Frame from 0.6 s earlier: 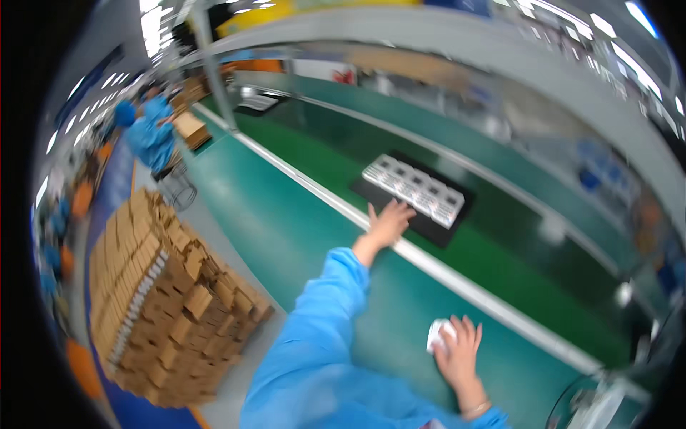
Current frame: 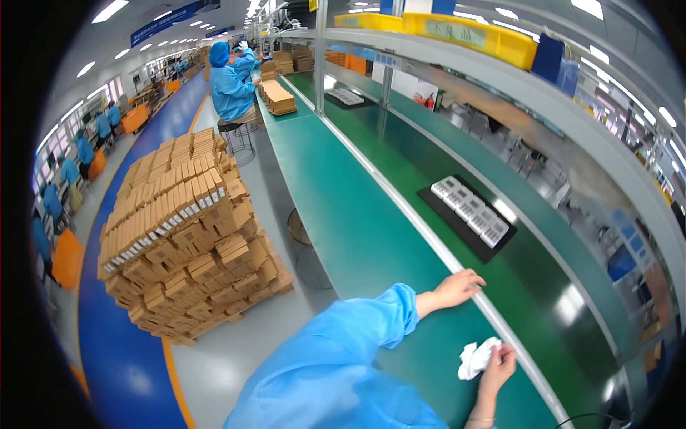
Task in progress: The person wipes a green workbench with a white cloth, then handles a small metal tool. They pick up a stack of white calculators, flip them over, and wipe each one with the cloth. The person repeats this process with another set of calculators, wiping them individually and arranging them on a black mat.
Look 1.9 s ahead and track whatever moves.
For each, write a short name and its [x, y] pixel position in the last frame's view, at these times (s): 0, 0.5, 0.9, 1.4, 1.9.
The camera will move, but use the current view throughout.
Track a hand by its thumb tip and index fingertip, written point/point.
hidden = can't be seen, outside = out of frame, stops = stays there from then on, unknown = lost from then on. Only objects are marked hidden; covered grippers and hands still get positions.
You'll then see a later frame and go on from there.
white cloth: [477, 358] [494, 358] [509, 364] [506, 351] [500, 346]
left hand: [477, 292]/[482, 285] [505, 352]/[509, 346] [504, 362]/[506, 357] [513, 320]/[506, 324] [495, 372]/[497, 359]
right hand: [496, 348]/[499, 349] [531, 359]/[526, 355] [539, 367]/[537, 362] [544, 370]/[540, 366] [504, 361]/[502, 368]

